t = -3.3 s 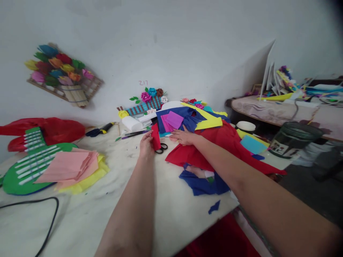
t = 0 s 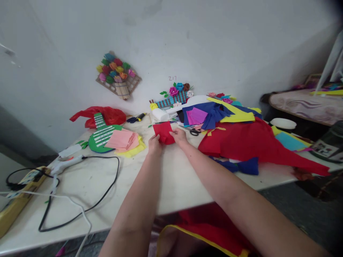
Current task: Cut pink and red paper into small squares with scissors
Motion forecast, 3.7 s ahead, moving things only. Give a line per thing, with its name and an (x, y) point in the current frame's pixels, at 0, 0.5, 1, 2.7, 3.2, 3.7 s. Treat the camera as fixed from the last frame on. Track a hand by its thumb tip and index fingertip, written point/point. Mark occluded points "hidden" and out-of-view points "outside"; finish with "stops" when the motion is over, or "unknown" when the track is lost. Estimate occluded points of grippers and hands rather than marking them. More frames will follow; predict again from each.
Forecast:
red paper strip: (164, 133) (165, 129) (168, 131) (170, 133) stops
left hand: (161, 135)/(161, 132) (155, 135)/(154, 133) (159, 132)/(159, 130) (155, 134)/(154, 132) stops
right hand: (169, 132)/(170, 133) (181, 126)/(179, 128) (176, 124)/(172, 125) (186, 122)/(185, 124) (191, 126)/(188, 119) (194, 123)/(194, 121)

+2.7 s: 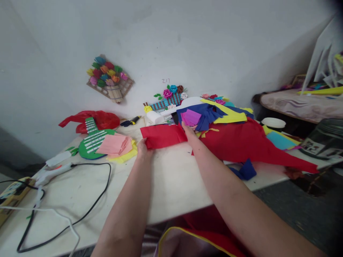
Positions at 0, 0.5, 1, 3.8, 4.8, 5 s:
right hand: (180, 124)/(179, 126) (185, 128)/(182, 121) (189, 125)/(188, 123) (166, 141)/(166, 135) stops

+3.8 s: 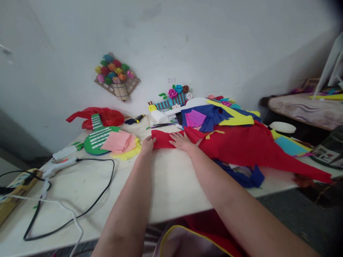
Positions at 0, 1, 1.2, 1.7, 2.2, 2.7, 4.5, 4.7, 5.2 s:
pink paper square: (114, 141) (114, 141) (114, 141) (114, 141) (114, 141) (114, 142) (167, 132) (170, 133) (168, 134)
left hand: (156, 138)/(155, 135) (155, 138)/(155, 134) (155, 138)/(155, 133) (154, 139)/(155, 134) (148, 138)/(148, 133) (141, 142)/(133, 137) (170, 145)/(177, 141) (168, 141)/(173, 139) (157, 143)/(151, 144)
right hand: (169, 141)/(169, 134) (170, 140)/(171, 132) (170, 140)/(170, 132) (163, 143)/(162, 135) (160, 146)/(160, 140) (160, 147)/(160, 140) (172, 131)/(169, 131) (173, 134)/(172, 133) (175, 133)/(174, 133)

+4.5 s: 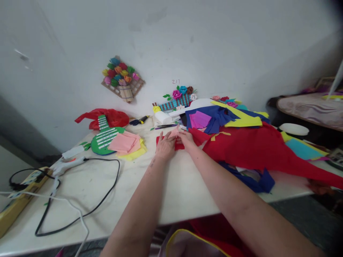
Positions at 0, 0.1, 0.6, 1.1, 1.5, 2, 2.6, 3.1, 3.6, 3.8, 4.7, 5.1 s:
red paper strip: (181, 144) (181, 144) (181, 144) (181, 144) (181, 144) (181, 144) (181, 144) (181, 144) (172, 147) (172, 148) (179, 140) (178, 131)
pink paper square: (172, 133) (175, 134) (173, 135) (173, 134) (174, 134) (173, 134) (175, 131) (165, 133) (164, 140) (165, 140) (164, 139) (164, 134)
left hand: (174, 146)/(181, 142) (173, 142)/(177, 140) (161, 144)/(156, 145) unknown
right hand: (176, 133)/(174, 132) (178, 135)/(176, 134) (180, 134)/(179, 134) (179, 136)/(180, 134) (180, 137)/(180, 134) (180, 137)/(180, 134) (181, 134)/(183, 131) (172, 136)/(174, 134) (173, 138)/(173, 133) (175, 138)/(173, 136) (192, 131)/(194, 129) (192, 120)/(195, 117)

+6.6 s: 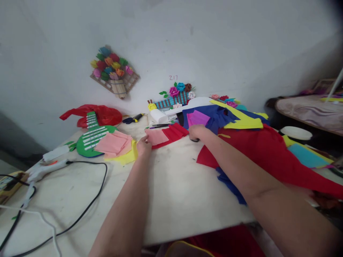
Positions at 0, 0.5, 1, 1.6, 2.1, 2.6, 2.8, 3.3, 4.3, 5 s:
black-handled scissors: (193, 137) (193, 137) (190, 135) (185, 132) (166, 144) (171, 148) (169, 148) (167, 147) (166, 146) (165, 145)

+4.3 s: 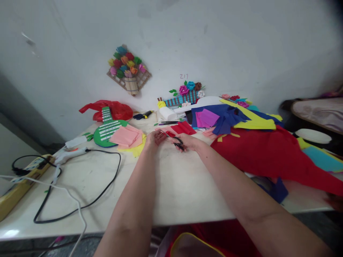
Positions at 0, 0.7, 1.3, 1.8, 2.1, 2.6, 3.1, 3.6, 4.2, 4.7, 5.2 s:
left hand: (159, 133)/(161, 129) (161, 133)/(159, 127) (163, 136)/(163, 135) (163, 137)/(163, 136) (162, 137)/(162, 136) (164, 138)/(163, 136) (163, 137)/(162, 137) (163, 137)/(160, 137) stops
right hand: (168, 139)/(173, 144) (167, 138)/(173, 143) (163, 140)/(172, 144) (162, 141)/(171, 145) (163, 139)/(170, 145) (163, 139)/(170, 145) (164, 139)/(171, 144) (164, 138)/(170, 144) (163, 138)/(170, 145) (161, 139)/(168, 145) (160, 139)/(165, 145)

